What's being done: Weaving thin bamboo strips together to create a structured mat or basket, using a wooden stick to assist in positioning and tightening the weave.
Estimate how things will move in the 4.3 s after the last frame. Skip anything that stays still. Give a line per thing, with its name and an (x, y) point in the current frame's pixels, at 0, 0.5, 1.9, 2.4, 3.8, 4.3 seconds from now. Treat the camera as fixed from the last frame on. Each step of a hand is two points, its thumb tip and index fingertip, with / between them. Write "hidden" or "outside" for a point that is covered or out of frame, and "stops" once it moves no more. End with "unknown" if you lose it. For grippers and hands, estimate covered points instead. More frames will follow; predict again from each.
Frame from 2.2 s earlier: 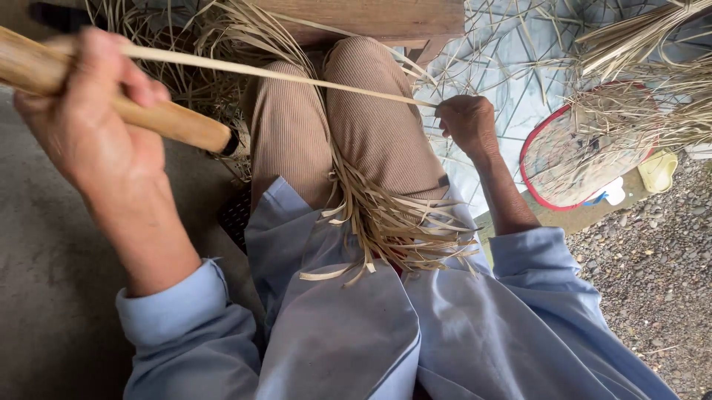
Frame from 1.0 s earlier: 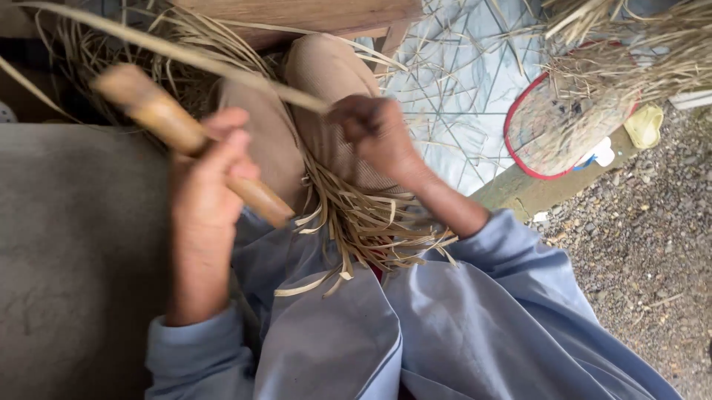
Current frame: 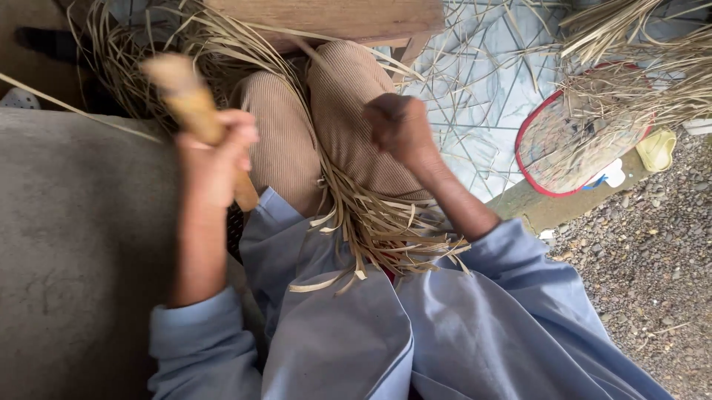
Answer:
flat bamboo stick: (206, 128) (296, 153) (310, 172) (260, 141) outside (163, 94)
single thin bamboo strip: (167, 133) hidden hidden (222, 88) (292, 20) (293, 37)
left hand: (249, 124)/(239, 117) (314, 144)/(322, 132) (320, 168)/(327, 168) (296, 148)/(293, 146) outside (195, 93)/(193, 84)
right hand: (366, 110)/(365, 112) (330, 175)/(341, 179) outside (309, 155)/(304, 160) (299, 71)/outside (294, 95)/(293, 72)

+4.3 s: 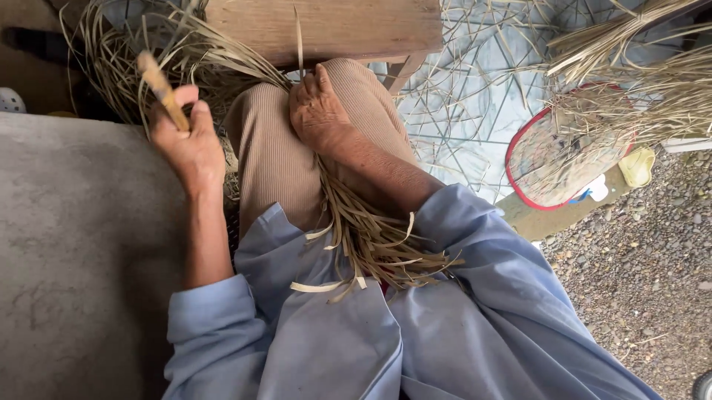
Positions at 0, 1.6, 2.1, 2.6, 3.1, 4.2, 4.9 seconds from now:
flat bamboo stick: (169, 102) (283, 152) (291, 59) (297, 62) (357, 90) (277, 111) (262, 105)
single thin bamboo strip: (299, 50) (288, 38) stops
small bunch of bamboo strips: hidden hidden (368, 52) (308, 46) (349, 31) (307, 103) (305, 121)
left hand: (201, 102)/(201, 94) (292, 146)/(291, 136) (305, 22)/(320, 36) (333, 48)/(335, 43) (391, 99)/(395, 100) (318, 94)/(311, 86) (292, 87)/(293, 109)

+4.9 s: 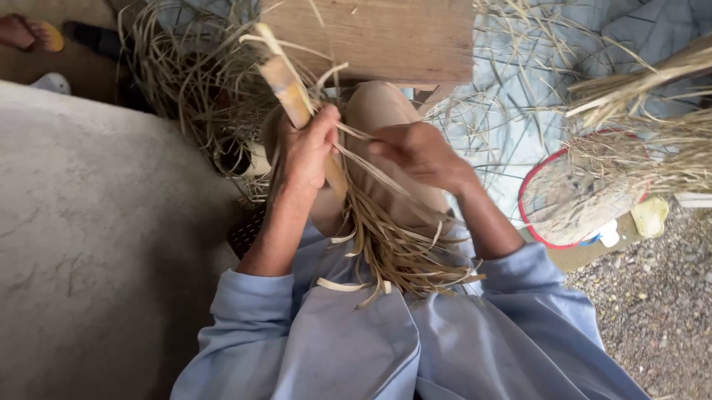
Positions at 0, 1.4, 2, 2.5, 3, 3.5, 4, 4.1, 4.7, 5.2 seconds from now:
flat bamboo stick: (303, 120) (271, 131) (160, 130) (360, 124) (282, 157) (262, 163) (140, 131) (132, 148) (300, 155) (292, 132)
small bunch of bamboo strips: (339, 139) (311, 124) (259, 141) (442, 113) (392, 156) (404, 163) (359, 93) (355, 102) (385, 101) (362, 111)
left hand: (332, 107)/(330, 127) (312, 121)/(306, 124) (185, 101)/(200, 104) (404, 162)/(392, 119) (312, 182)/(318, 166) (285, 173)/(284, 178) (182, 123)/(180, 123) (161, 118)/(158, 119) (337, 154)/(342, 151) (299, 99)/(311, 104)
right hand: (375, 146)/(377, 148) (360, 161)/(354, 171) (443, 165)/(441, 175) (465, 78)/(457, 76) (580, 74)/(590, 74) (643, 116)/(649, 112) (559, 106)/(566, 96) (542, 107)/(551, 99) (444, 104)/(448, 90) (423, 106)/(417, 100)

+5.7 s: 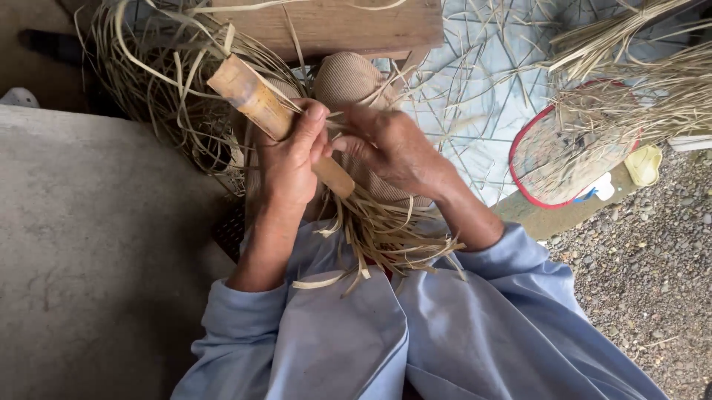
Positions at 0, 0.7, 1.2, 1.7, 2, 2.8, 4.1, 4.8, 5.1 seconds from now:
flat bamboo stick: (283, 128) (131, 147) (297, 143) (80, 154) (54, 143) (14, 121) (182, 101) (223, 85) (233, 82)
small bunch of bamboo strips: (300, 109) (300, 115) (313, 118) (250, 107) (241, 14) (262, 56) (269, 110) (282, 61) (280, 83)
left hand: (317, 104)/(318, 112) (114, 104)/(123, 108) (331, 127)/(330, 133) (3, 118)/(23, 125) (35, 84)/outside outside (222, 77)/(219, 78) (250, 104)/(260, 109) (289, 99)/(293, 97)
right hand: (338, 141)/(339, 116) (545, 126)/(538, 126) (365, 154)/(354, 159) (491, 116)/(487, 124) (453, 107)/(453, 121) (429, 104)/(429, 116) (338, 140)/(336, 149) (350, 111)/(353, 128) (336, 126)/(338, 142)

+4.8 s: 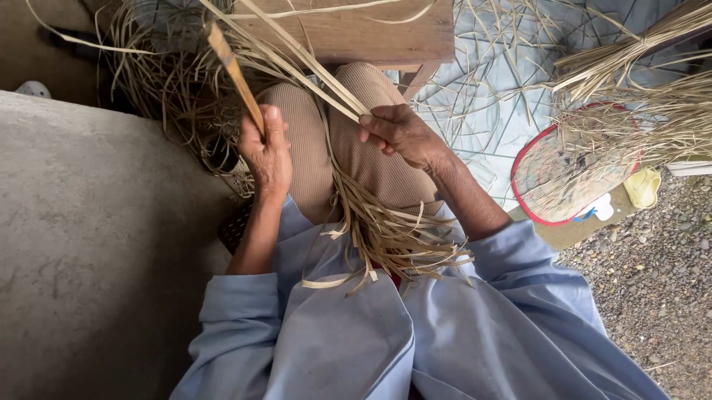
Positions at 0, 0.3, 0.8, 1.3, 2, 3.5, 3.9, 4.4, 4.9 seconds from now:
flat bamboo stick: (243, 89) (256, 86) (344, 102) (297, 73) (245, 64) (318, 100) (356, 94) (167, 64) (324, 180)
small bunch of bamboo strips: (300, 69) (299, 89) (262, 114) (250, 104) (285, 114) (301, 126) (286, 113) (296, 139) (307, 103)
left hand: (267, 108)/(275, 113) (308, 105)/(311, 104) (362, 109)/(340, 118) (308, 69)/(303, 103) (270, 58)/(259, 107) (336, 103)/(318, 139) (361, 100)/(349, 123) (180, 53)/(180, 89) (348, 156)/(347, 144)
right hand: (362, 120)/(364, 136) (348, 134)/(349, 149) (346, 147)/(346, 157) (331, 154)/(352, 173) (369, 156)/(388, 167) (369, 149)/(377, 162) (360, 144)/(366, 167) (433, 188)/(429, 200) (374, 149)/(369, 166)

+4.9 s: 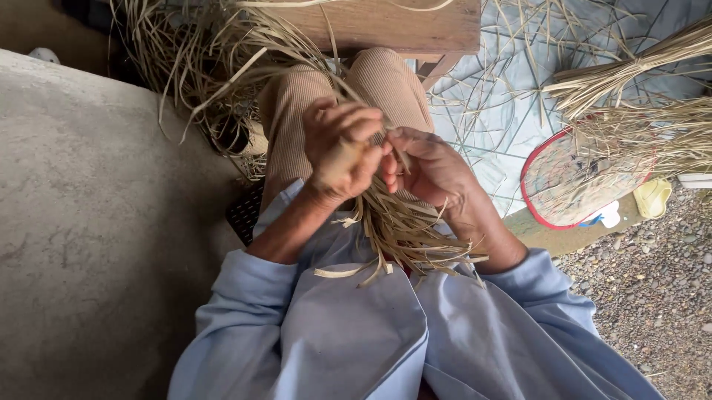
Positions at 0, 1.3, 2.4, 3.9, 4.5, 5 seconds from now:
flat bamboo stick: (339, 161) (356, 166) (220, 21) (261, 25) (355, 72) (192, 18)
small bunch of bamboo strips: (328, 80) (316, 92) (320, 105) (339, 86) (300, 84) (306, 108)
left hand: (366, 138)/(366, 126) (396, 140)/(399, 123) (237, 6)/(241, 35) (283, 23)/(271, 48) (382, 74)/(372, 80) outside/(209, 31)
right hand: (392, 134)/(386, 150) (401, 134)/(406, 161) (428, 200)/(441, 222) (503, 141)/(495, 160) (401, 139)/(398, 164) (427, 193)/(408, 206)

